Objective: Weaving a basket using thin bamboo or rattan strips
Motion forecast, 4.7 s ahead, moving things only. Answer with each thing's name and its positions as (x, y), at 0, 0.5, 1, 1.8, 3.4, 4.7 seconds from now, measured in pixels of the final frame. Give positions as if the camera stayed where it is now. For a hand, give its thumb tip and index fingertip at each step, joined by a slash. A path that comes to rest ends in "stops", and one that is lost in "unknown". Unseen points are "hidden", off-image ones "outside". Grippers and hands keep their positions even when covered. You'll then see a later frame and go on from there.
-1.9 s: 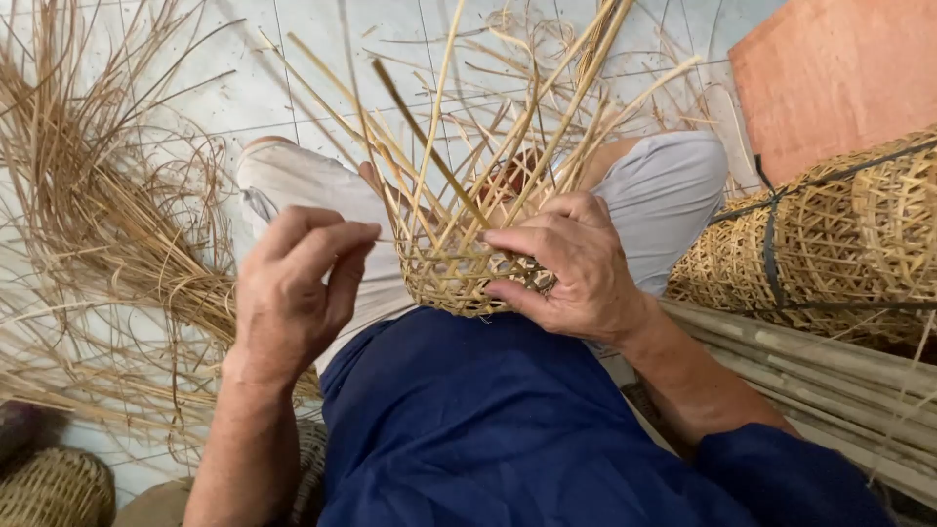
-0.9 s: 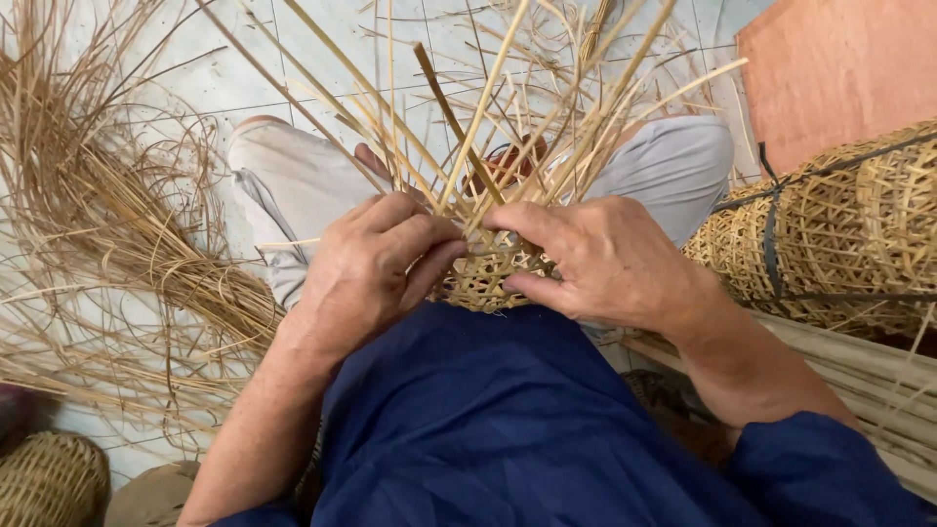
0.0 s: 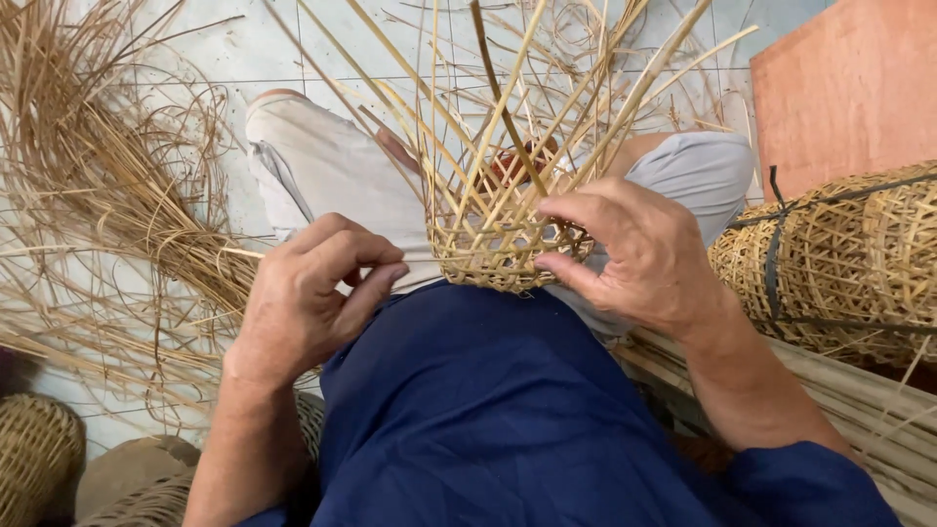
small unfinished woven bamboo basket: (501, 244) (520, 251) (512, 240) (407, 295) (389, 248) (582, 244)
left hand: (401, 264)/(392, 261) (502, 264)/(510, 233) (388, 246)/(385, 232) (364, 320)/(368, 302) (288, 277)/(313, 256) (543, 250)/(542, 249)
right hand: (530, 257)/(543, 206) (523, 253)/(521, 207) (535, 247)/(543, 197) (427, 287)/(412, 245) (747, 308)/(761, 292) (925, 506)/(885, 464)

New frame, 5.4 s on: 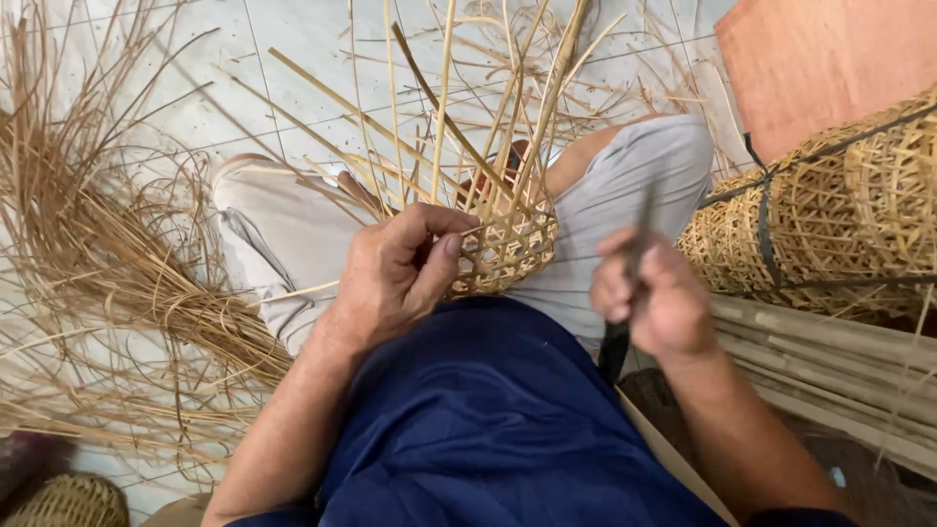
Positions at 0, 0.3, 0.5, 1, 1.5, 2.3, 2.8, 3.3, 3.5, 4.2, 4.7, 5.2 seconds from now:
small unfinished woven bamboo basket: (495, 246) (483, 245) (480, 247) (480, 249) (491, 258) (451, 279) (455, 275) (461, 264) (462, 265) (470, 282) (472, 298) (469, 294)
knife with black handle: (628, 285) (626, 233) (563, 279) (796, 331) hidden hidden hidden hidden hidden hidden hidden hidden
left hand: (451, 237)/(465, 232) (441, 216)/(456, 212) (433, 218)/(448, 210) (414, 224)/(427, 219) (430, 237)/(449, 234) (410, 266)/(425, 253) (440, 275)/(446, 223) (439, 249)/(443, 218) (446, 254)/(445, 229) (459, 280)/(458, 239) (452, 270)/(435, 273) (443, 244)/(437, 237)
right hand: (652, 250)/(605, 245) (651, 213)/(606, 197) (569, 283)/(556, 250) (772, 346)/(779, 334) (834, 423)/(855, 444) (460, 269)/(417, 226) (462, 280)/(466, 238) (468, 265)/(451, 184) (473, 265)/(467, 193) (501, 266)/(462, 201) (508, 286)/(467, 233) (501, 283)/(475, 247)

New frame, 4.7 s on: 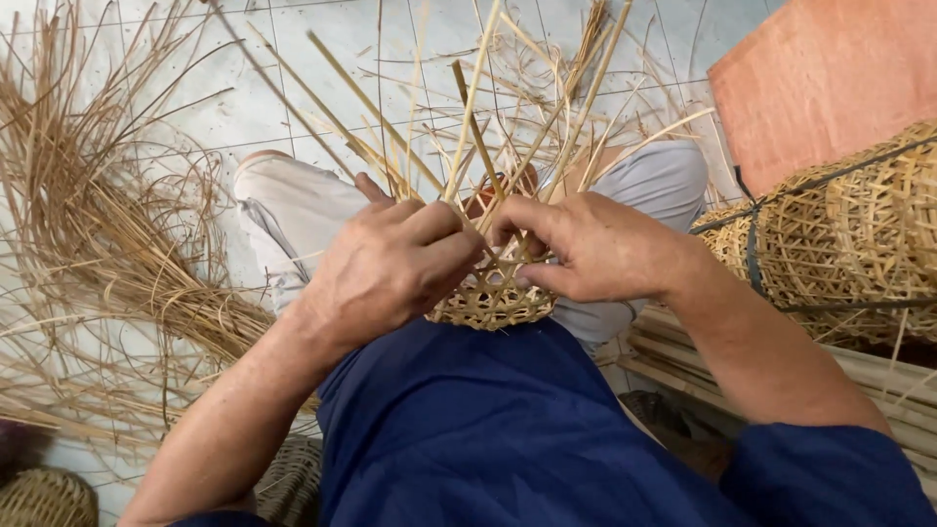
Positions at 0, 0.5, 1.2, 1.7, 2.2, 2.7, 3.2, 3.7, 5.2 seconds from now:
left hand: (475, 252)/(459, 255) (465, 231)/(460, 225) (450, 248)/(467, 239) (450, 325)/(453, 307) (373, 310)/(374, 291) (342, 226)/(297, 175) (433, 201)/(414, 209) (471, 270)/(446, 272) (474, 208)/(496, 194)
right hand: (521, 276)/(486, 225) (516, 272)/(494, 238) (499, 241)/(503, 251) (499, 252)/(498, 247) (508, 244)/(499, 245) (493, 253)/(493, 247) (486, 259)/(491, 256) (483, 259)/(495, 253) (479, 268)/(493, 266)

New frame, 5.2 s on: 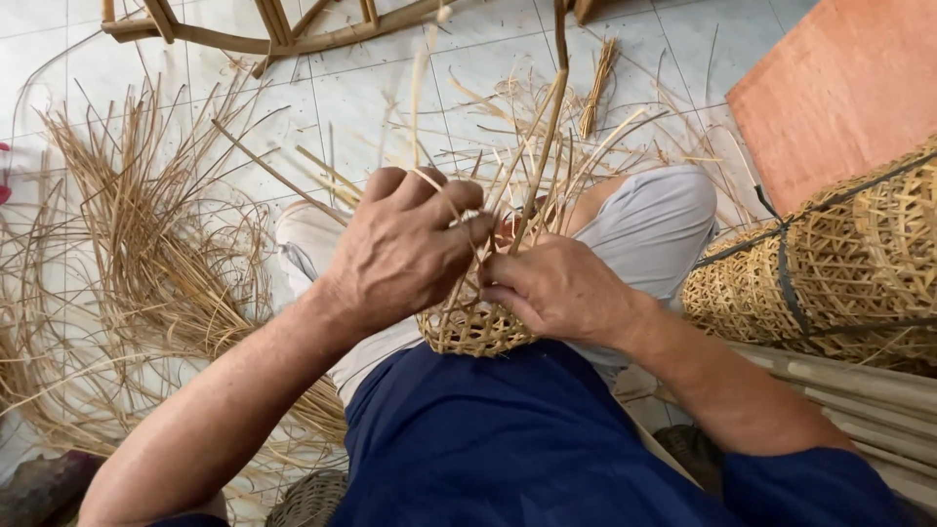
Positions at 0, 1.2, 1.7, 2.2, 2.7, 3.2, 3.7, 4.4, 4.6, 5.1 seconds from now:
left hand: (470, 239)/(490, 226) (462, 268)/(454, 257) (359, 394)/(369, 390) (435, 361)/(398, 365) (434, 309)/(426, 292) (413, 295)/(404, 301) (407, 307)/(400, 326) (418, 296)/(435, 287) (442, 303)/(460, 280) (468, 296)/(470, 297)
right hand: (481, 293)/(495, 291) (484, 291)/(511, 287) (496, 278)/(500, 277) (504, 282)/(506, 278) (492, 276)/(494, 278) (493, 273)/(495, 274) (496, 271)/(492, 276) (499, 281)/(480, 277) (496, 285)/(482, 285) (498, 283)/(492, 292)

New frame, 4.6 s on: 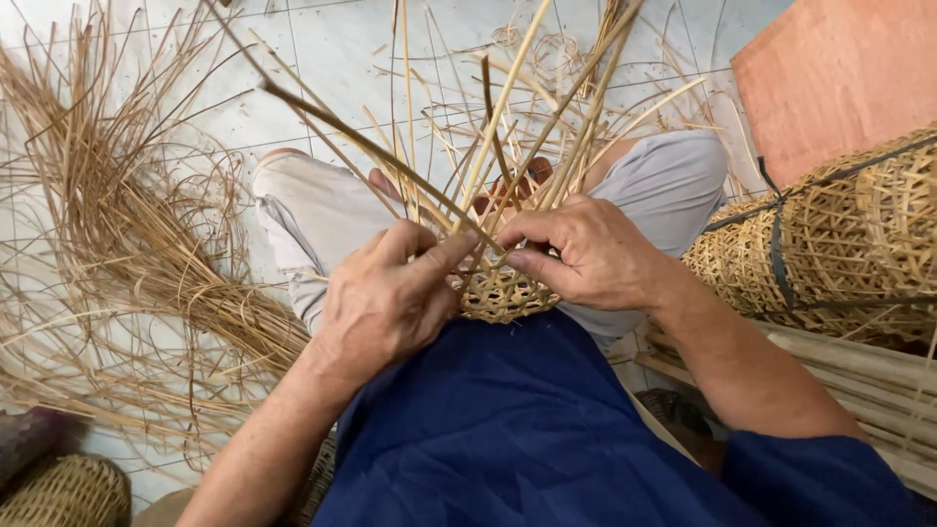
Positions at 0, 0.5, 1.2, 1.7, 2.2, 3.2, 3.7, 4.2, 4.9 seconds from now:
small unfinished woven bamboo basket: (498, 277) (501, 279) (510, 277) (506, 279) (505, 281) (511, 275) (510, 279) (514, 280) (521, 272)
left hand: (447, 270)/(468, 245) (476, 263)/(478, 264) (474, 257)/(493, 244) (485, 265)/(500, 252) (493, 267)/(494, 265) (488, 256)/(498, 237) (488, 271)/(480, 255) (502, 270)/(485, 256) (496, 251)/(484, 231)
right hand: (507, 252)/(491, 252) (509, 250)/(501, 259) (581, 247)/(564, 221) (531, 232)/(518, 192) (495, 226)/(487, 230) (550, 298)/(536, 293) (538, 235)/(510, 244) (532, 226)/(521, 243) (534, 209)/(519, 238)

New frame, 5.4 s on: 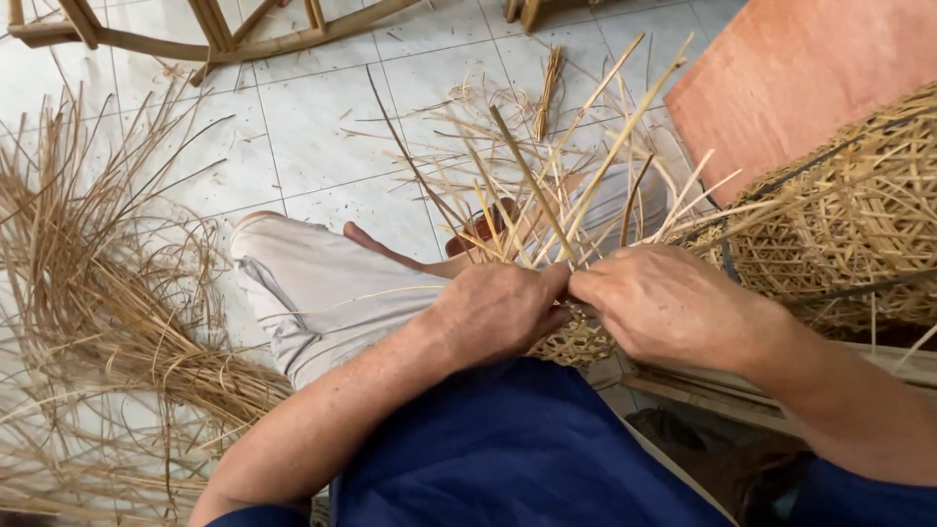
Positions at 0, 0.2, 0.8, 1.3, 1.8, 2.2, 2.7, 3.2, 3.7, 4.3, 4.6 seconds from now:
small unfinished woven bamboo basket: (565, 321) (562, 322) (559, 325) (557, 326) (557, 324) (558, 325) (556, 326) (552, 323) (541, 316) (542, 323) (541, 324)
left hand: (564, 310)/(552, 289) (551, 308)/(542, 285) (554, 311)/(532, 296) (552, 312)/(525, 300) (557, 306)/(526, 297) (556, 312)/(530, 298) (547, 314)/(530, 295) (547, 312)/(524, 296) (528, 294)/(509, 278) (534, 309)/(514, 290) (535, 310)/(515, 287)
right hand: (599, 296)/(590, 309) (593, 291)/(587, 307) (581, 302)/(573, 300) (565, 301)/(567, 305) (556, 300)/(564, 303) (559, 296)/(557, 296) (558, 299)/(554, 299) (553, 298)/(557, 302) (543, 283)/(544, 290) (548, 296)/(557, 309) (543, 294)/(554, 308)

